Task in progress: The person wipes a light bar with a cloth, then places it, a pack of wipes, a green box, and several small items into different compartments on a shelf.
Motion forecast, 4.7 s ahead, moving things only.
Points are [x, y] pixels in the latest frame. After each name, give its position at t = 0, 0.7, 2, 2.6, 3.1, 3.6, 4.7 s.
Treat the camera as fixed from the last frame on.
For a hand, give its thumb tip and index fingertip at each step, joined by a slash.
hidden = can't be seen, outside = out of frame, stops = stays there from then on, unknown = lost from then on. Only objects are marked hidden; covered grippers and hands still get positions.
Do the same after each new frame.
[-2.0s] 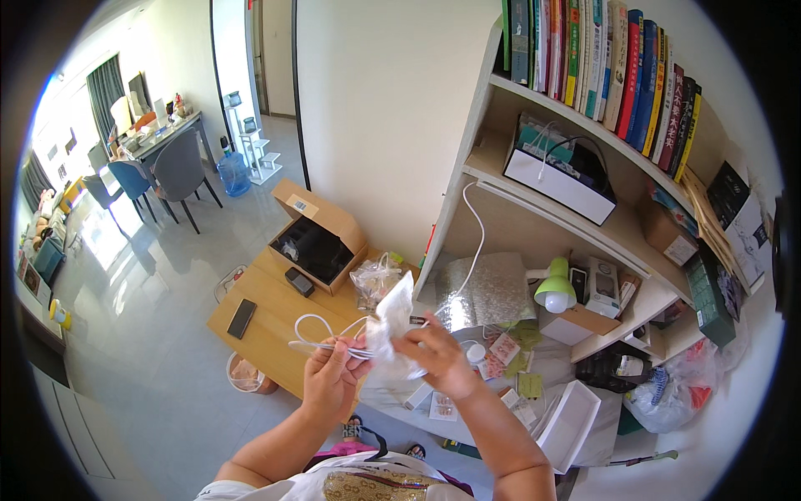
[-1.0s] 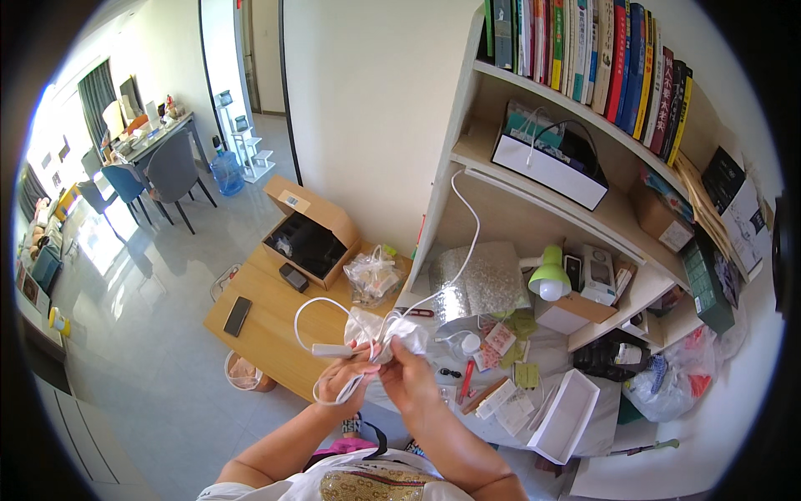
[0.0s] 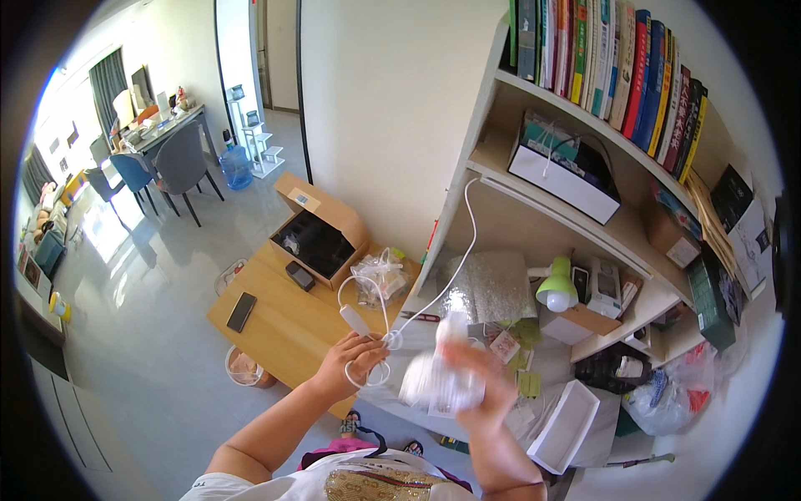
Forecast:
crumpled white cloth: [438, 373] [404, 342] [420, 342] [473, 333] [412, 336] [422, 352] [431, 321]
white cable with inline switch: [368, 332] [371, 329] [389, 294] [391, 322] [379, 317] [372, 311] [465, 274]
left hand: [379, 359]/[384, 351] [381, 341]/[367, 314] [363, 277]/[380, 276] [373, 308]/[373, 286] [372, 307]/[381, 272] [368, 291]/[369, 277] [417, 277]/[408, 241]
right hand: [436, 376]/[439, 348] [412, 347]/[410, 330] [431, 351]/[424, 330] [459, 340]/[481, 316] [435, 344]/[427, 322] [423, 365]/[425, 344] [433, 299]/[431, 292]

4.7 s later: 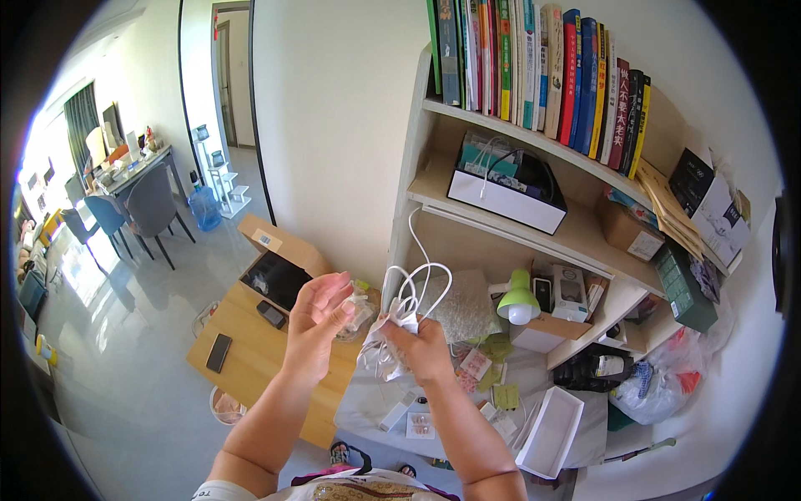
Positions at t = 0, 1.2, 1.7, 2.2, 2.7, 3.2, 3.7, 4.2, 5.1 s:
crumpled white cloth: [383, 348] [405, 349] [396, 279] [434, 249] [433, 174] [432, 189] [432, 203] [499, 222] [466, 213]
white cable with inline switch: [411, 301] [365, 266] [396, 266] [396, 209] [450, 169] [446, 153] [467, 161] [451, 151] [451, 151]
left hand: [359, 309]/[350, 276] [379, 228]/[378, 241] [417, 300]/[408, 264] [411, 204]/[406, 193] [479, 114]/[456, 135] [440, 174]/[442, 145] [469, 146]/[466, 131] [440, 203]/[439, 181] [421, 220]/[419, 214]
right hand: [381, 327]/[380, 321] [398, 348]/[404, 344] [416, 282]/[416, 274] [431, 248]/[433, 237] [440, 156]/[433, 153] [424, 161]/[413, 151] [439, 191]/[434, 181] [487, 216]/[502, 205] [455, 205]/[466, 218]

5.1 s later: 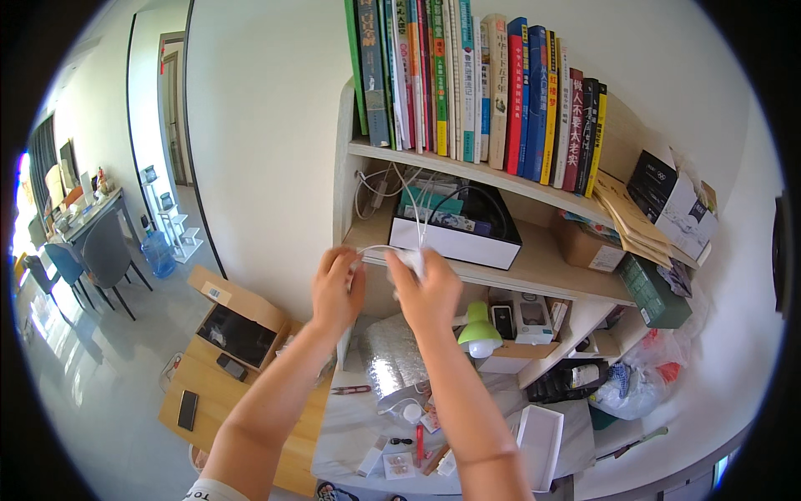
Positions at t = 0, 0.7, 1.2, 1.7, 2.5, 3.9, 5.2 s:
crumpled white cloth: [411, 264] [527, 307] [529, 365] [470, 417] [423, 328] [387, 366] [352, 351]
long white light bar: hidden [461, 280] [459, 335] [384, 396] [380, 426] [364, 425] [375, 425]
left hand: [364, 273]/[361, 267] [361, 257]/[367, 253] [394, 325]/[401, 311] [362, 353]/[375, 347] [374, 403]/[393, 395] [362, 413]/[380, 393] [361, 402]/[379, 385]
right hand: [398, 257]/[411, 269] [546, 293]/[542, 284] [550, 350]/[546, 333] [473, 414]/[471, 404] [421, 351]/[422, 332] [392, 383]/[386, 374] [372, 389]/[354, 378]

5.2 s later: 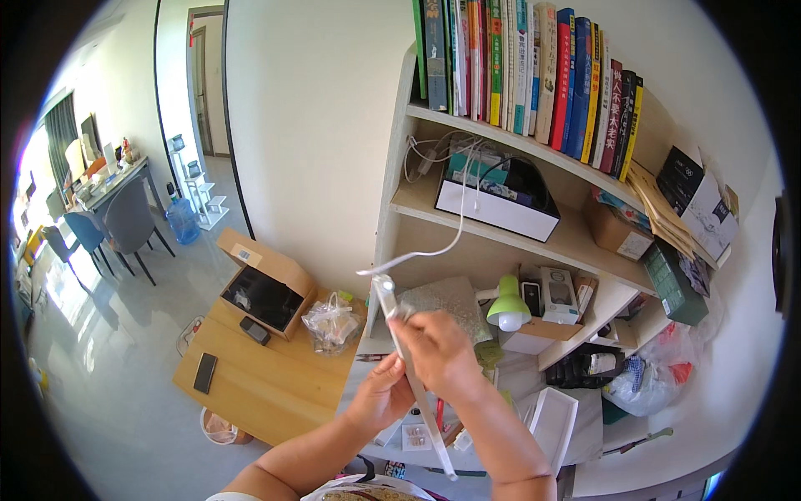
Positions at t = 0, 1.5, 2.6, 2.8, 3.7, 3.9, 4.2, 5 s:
crumpled white cloth: [394, 304] [433, 395] [437, 404] [448, 424] [431, 323] [426, 301] [429, 293] [443, 438]
long white light bar: [414, 378] [406, 366] [402, 354] [396, 351] [429, 380] [429, 378] [430, 381] [418, 356]
left hand: [395, 360]/[413, 344] [385, 339]/[395, 327] [376, 328]/[389, 314] [364, 317]/[376, 303] [414, 351]/[429, 348] [414, 349]/[430, 349] [416, 356]/[432, 351] [400, 329]/[411, 319]
right hand: [410, 344]/[395, 331] [438, 378]/[431, 364] [430, 415]/[429, 402] [446, 435]/[447, 424] [438, 313]/[437, 308] [427, 318]/[425, 310] [435, 315]/[432, 305] [444, 444]/[443, 438]

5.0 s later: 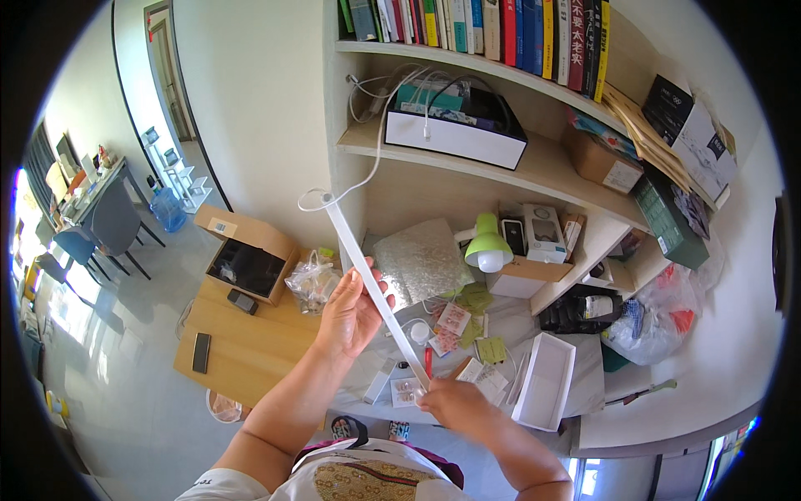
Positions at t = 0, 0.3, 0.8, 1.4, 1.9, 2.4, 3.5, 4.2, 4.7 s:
crumpled white cloth: [423, 393] [432, 382] [445, 364] [469, 366] [459, 336] [445, 299] [369, 259] [493, 339] [524, 262]
long white light bar: [379, 303] [392, 298] [383, 301] [388, 304] [382, 296] [427, 300] [427, 306] [450, 292] [484, 225]
left hand: [357, 275]/[369, 264] [380, 287]/[385, 272] [341, 266]/[346, 257] [330, 255]/[338, 240] [317, 251]/[324, 243] [378, 273]/[379, 264] [411, 288]/[408, 278] [393, 262]/[392, 248] [369, 203]/[373, 207]
right hand: [425, 399]/[423, 393] [401, 314]/[405, 296] [445, 370]/[447, 360] [463, 375]/[466, 364] [445, 395]/[445, 386] [441, 317]/[446, 299] [388, 286]/[386, 266] [527, 306]/[516, 302] [553, 237]/[544, 227]

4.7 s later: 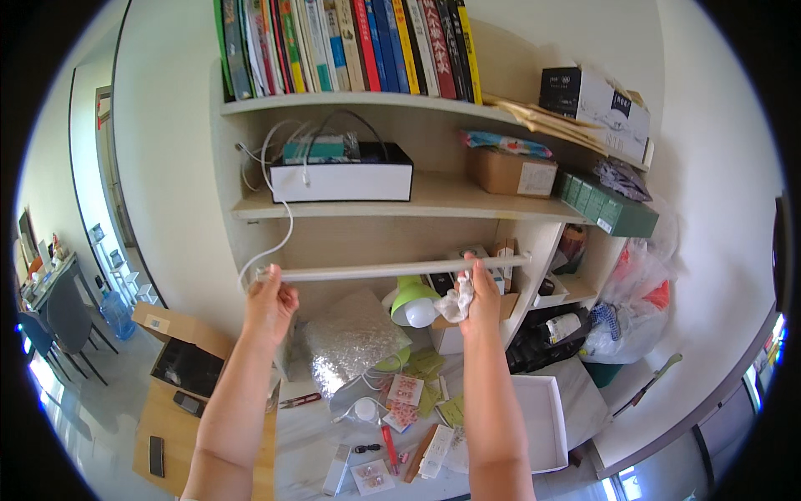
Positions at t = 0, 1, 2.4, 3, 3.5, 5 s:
crumpled white cloth: [456, 301] [449, 260] [494, 267] [492, 265] [491, 282] [525, 204]
long white light bar: [394, 269] [380, 229] [380, 235] stops
left hand: [272, 270]/[279, 275] [256, 238]/[259, 235] [257, 235]/[258, 230] [257, 233]/[257, 225] [304, 284]/[303, 279] [491, 210]/[481, 180]
right hand: [478, 263]/[466, 258] [465, 223]/[456, 221] [508, 238]/[510, 233] [505, 238]/[507, 231] [517, 258]/[508, 252] [535, 219]/[525, 202]

